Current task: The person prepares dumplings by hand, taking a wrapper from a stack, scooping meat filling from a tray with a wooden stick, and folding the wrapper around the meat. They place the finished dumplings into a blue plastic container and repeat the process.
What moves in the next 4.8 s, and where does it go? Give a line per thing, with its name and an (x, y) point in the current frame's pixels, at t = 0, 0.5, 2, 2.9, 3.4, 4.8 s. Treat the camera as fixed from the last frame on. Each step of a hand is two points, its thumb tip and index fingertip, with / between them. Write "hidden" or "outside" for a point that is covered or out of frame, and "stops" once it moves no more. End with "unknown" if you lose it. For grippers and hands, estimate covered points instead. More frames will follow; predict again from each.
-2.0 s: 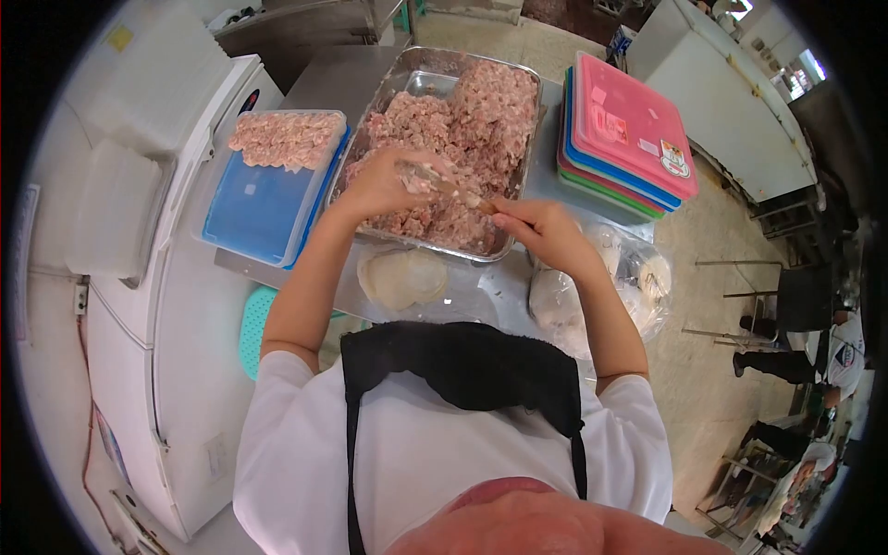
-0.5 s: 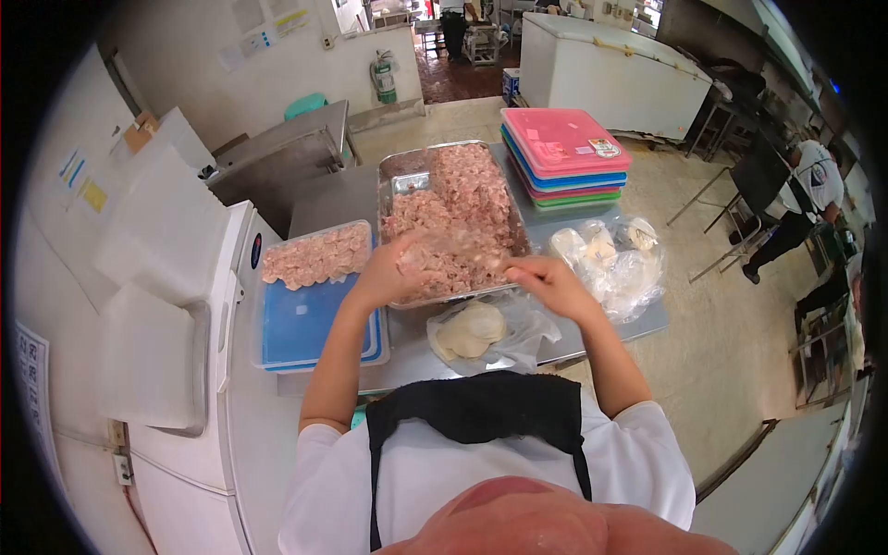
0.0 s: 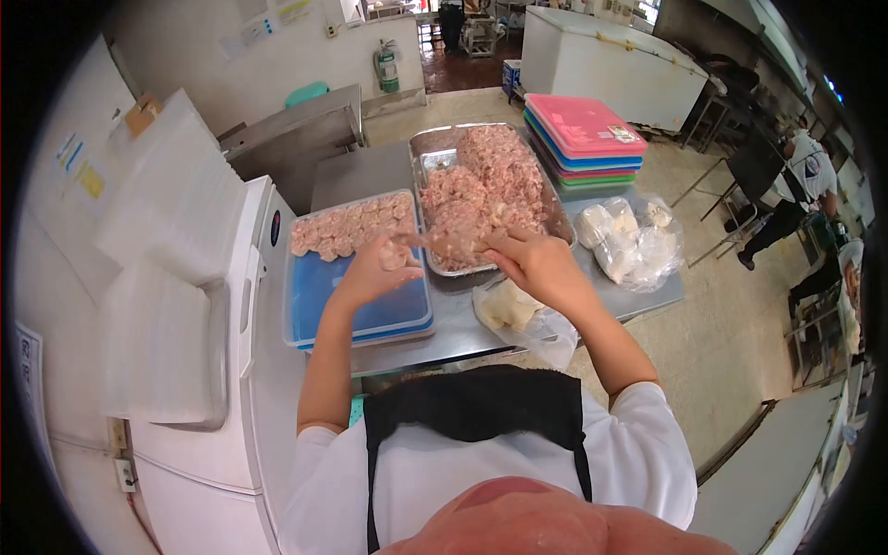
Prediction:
wooden stick: (451, 244) (463, 261) (544, 244) (536, 248) (526, 192) (539, 178)
dumpling wrapper with meat filling: (394, 255) (301, 279) (315, 256) stops
dumpling wrapper with meat filling: hidden hidden (540, 276) (504, 265) (492, 193) (499, 183)
left hand: (420, 267)/(408, 249) (317, 295)/(306, 271) (509, 253)/(503, 247) (479, 260)/(479, 256) (464, 188)/(470, 180) (480, 183)/(478, 173)
right hand: (491, 259)/(489, 239) (487, 274)/(485, 263) (563, 234)/(565, 237) (545, 243)/(553, 244) (541, 199)/(531, 207) (568, 188)/(560, 186)

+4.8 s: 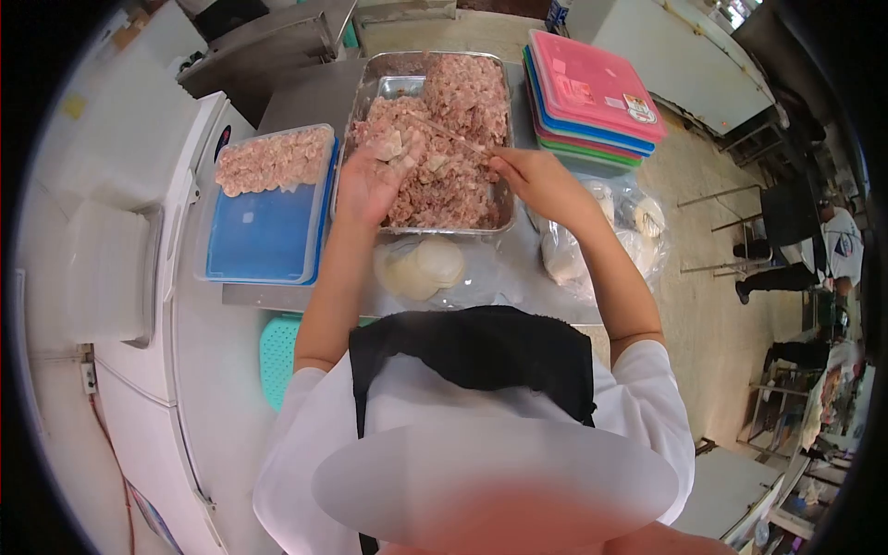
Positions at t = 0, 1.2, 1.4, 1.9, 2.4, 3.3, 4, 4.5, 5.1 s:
wooden stick: (458, 142) (493, 165) (441, 195) (352, 201) (262, 253) (412, 245) (477, 201) (458, 199) (461, 207)
dumpling wrapper with meat filling: (390, 144) (398, 173) (401, 186) (306, 208) (249, 235) (218, 188) stops
left hand: (375, 139)/(389, 122) (419, 186)/(410, 137) (414, 209)/(425, 176) (326, 228)/(319, 192) (265, 260)/(261, 234) (218, 193)/(214, 173) (221, 194)/(218, 168) (432, 278)/(439, 257) (442, 263)/(439, 254)
right hand: (494, 164)/(490, 158) (528, 181)/(523, 168) (479, 218)/(472, 201) (398, 225)/(395, 202) (297, 270)/(298, 249) (412, 274)/(420, 259) (506, 204)/(519, 206) (486, 195)/(494, 195) (478, 212)/(486, 211)

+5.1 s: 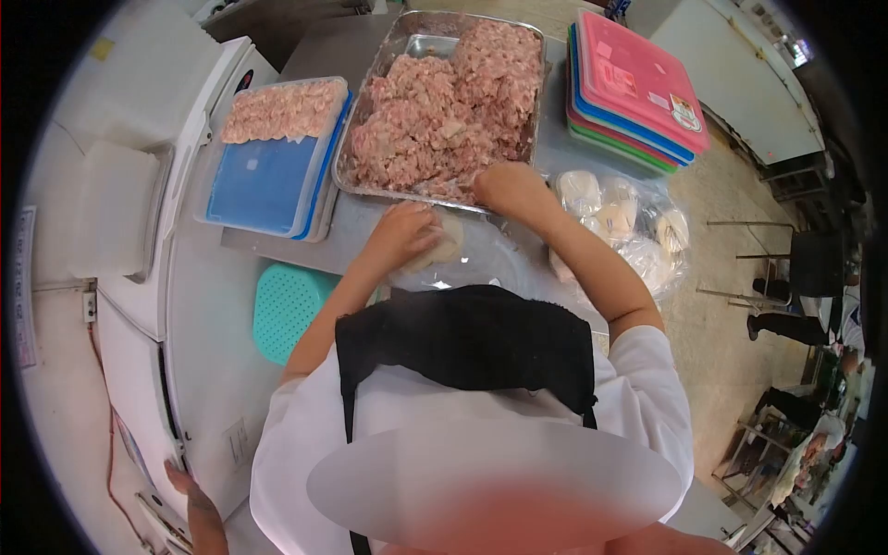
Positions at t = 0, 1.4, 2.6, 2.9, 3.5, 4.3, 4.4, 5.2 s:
wooden stick: (468, 180) (445, 123) (472, 147) (483, 142) (470, 156) (338, 180) (324, 182) (356, 172)
dumpling wrapper with meat filling: (441, 233) (433, 120) (429, 128) (429, 140) (405, 143) (318, 159) (304, 161) (260, 150)
left hand: (436, 237)/(435, 226) (380, 87)/(430, 89) (443, 152)/(459, 103) (444, 156)/(445, 130) (421, 167)/(427, 122) (323, 185)/(326, 151) (310, 195)/(316, 166) (260, 171)/(259, 146)
right hand: (485, 189)/(495, 189) (452, 153)/(458, 148) (504, 176)/(501, 170) (511, 161)/(504, 139) (499, 178)/(491, 159) (381, 201)/(385, 180) (363, 200)/(370, 178) (362, 197)/(375, 178)

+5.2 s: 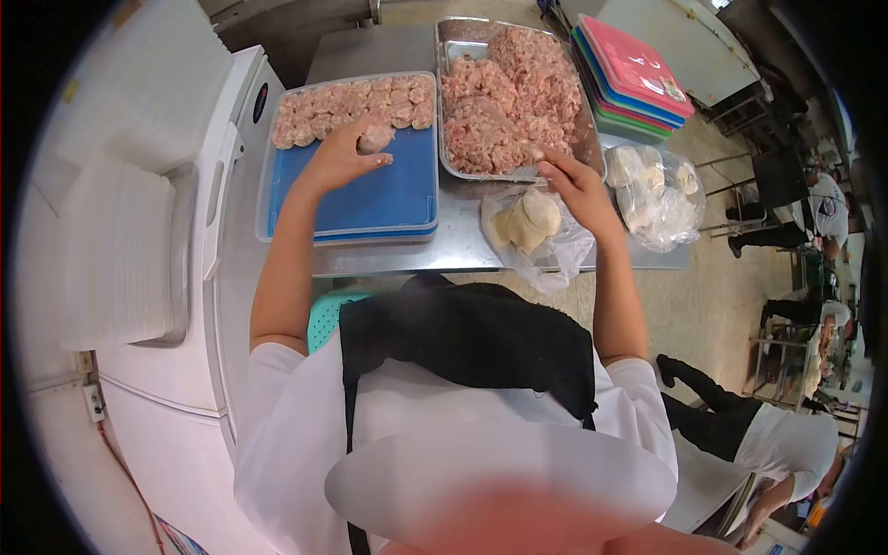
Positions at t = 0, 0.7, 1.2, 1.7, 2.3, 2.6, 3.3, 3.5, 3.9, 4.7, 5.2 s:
wooden stick: (524, 148) (568, 179) (579, 176) (574, 176) (572, 149) (566, 174) (560, 174) (575, 159) (553, 162) (534, 165) (522, 167)
dumpling wrapper with meat filling: (375, 136) (419, 131) stops
dumpling wrapper with meat filling: (540, 212) (540, 212) (540, 212) (540, 212) (534, 194) (542, 210) (539, 190) (508, 169) (448, 161) (431, 127) (500, 206)
left hand: (388, 155)/(381, 129) (422, 141)/(412, 96) (428, 144)/(415, 118) (552, 222)/(551, 209) (533, 188)/(526, 184) (549, 229)/(542, 217) (526, 181)/(525, 180) (491, 157)/(494, 152) (441, 153)/(431, 146) (419, 121)/(412, 112) (509, 202)/(513, 204)
right hand: (544, 168)/(538, 155) (584, 194)/(579, 181) (596, 178)/(595, 179) (588, 177)/(586, 175) (595, 146)/(596, 149) (576, 177)/(581, 177) (574, 174)/(575, 175) (588, 152)/(594, 155) (564, 156)/(574, 158) (524, 108)/(527, 108) (533, 165)/(535, 171)

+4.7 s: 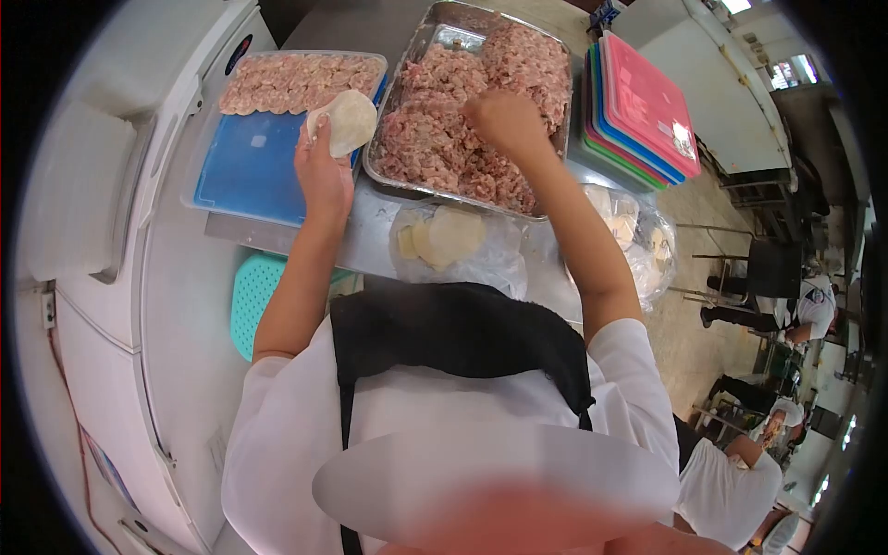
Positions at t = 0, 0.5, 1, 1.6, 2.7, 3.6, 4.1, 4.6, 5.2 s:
wooden stick: (468, 182) (455, 181) (493, 179) (492, 155) (510, 201) (505, 156) (518, 174) (517, 153) (452, 159)
dumpling wrapper with meat filling: (346, 122) (414, 219) (426, 202) (461, 133) (404, 134) (457, 140) (483, 159) (425, 151) (273, 134)
left hand: (322, 118)/(326, 105) (418, 219)/(427, 221) (424, 184)/(433, 181) (407, 105)/(454, 102) (431, 147)/(411, 108) (478, 164)/(466, 142) (503, 187)/(510, 149) (449, 176)/(451, 136) (277, 156)/(271, 124)
right hand: (472, 116)/(479, 117) (466, 183)/(471, 188) (501, 180)/(503, 197) (532, 181)/(530, 167) (521, 207)/(532, 205) (548, 172)/(540, 153) (557, 198)/(545, 179) (551, 191)/(547, 166) (454, 183)/(456, 168)

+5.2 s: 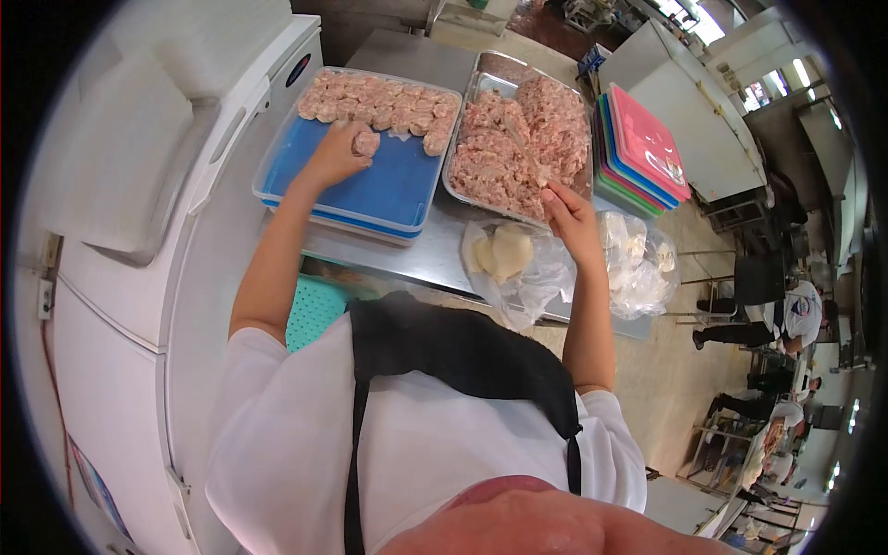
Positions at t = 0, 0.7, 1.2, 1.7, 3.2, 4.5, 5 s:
wooden stick: (540, 178) (557, 193) (563, 193) (570, 185) (540, 175) (577, 186) (571, 183)
dumpling wrapper with meat filling: (365, 142) (418, 138) stops
dumpling wrapper with meat filling: (512, 246) (512, 246) (512, 246) (518, 249) (504, 154) (536, 176) (523, 174)
left hand: (368, 162)/(363, 132) (416, 151)/(421, 115) (515, 240)/(522, 226) (525, 246)/(523, 239) (483, 117)/(518, 124) (559, 195)/(565, 170) (543, 182)/(524, 150)
right hand: (545, 194)/(539, 186) (565, 200)/(566, 207) (588, 203)/(594, 207) (575, 190)/(580, 191) (544, 189)/(540, 178) (596, 202)/(584, 188) (594, 194)/(593, 193)

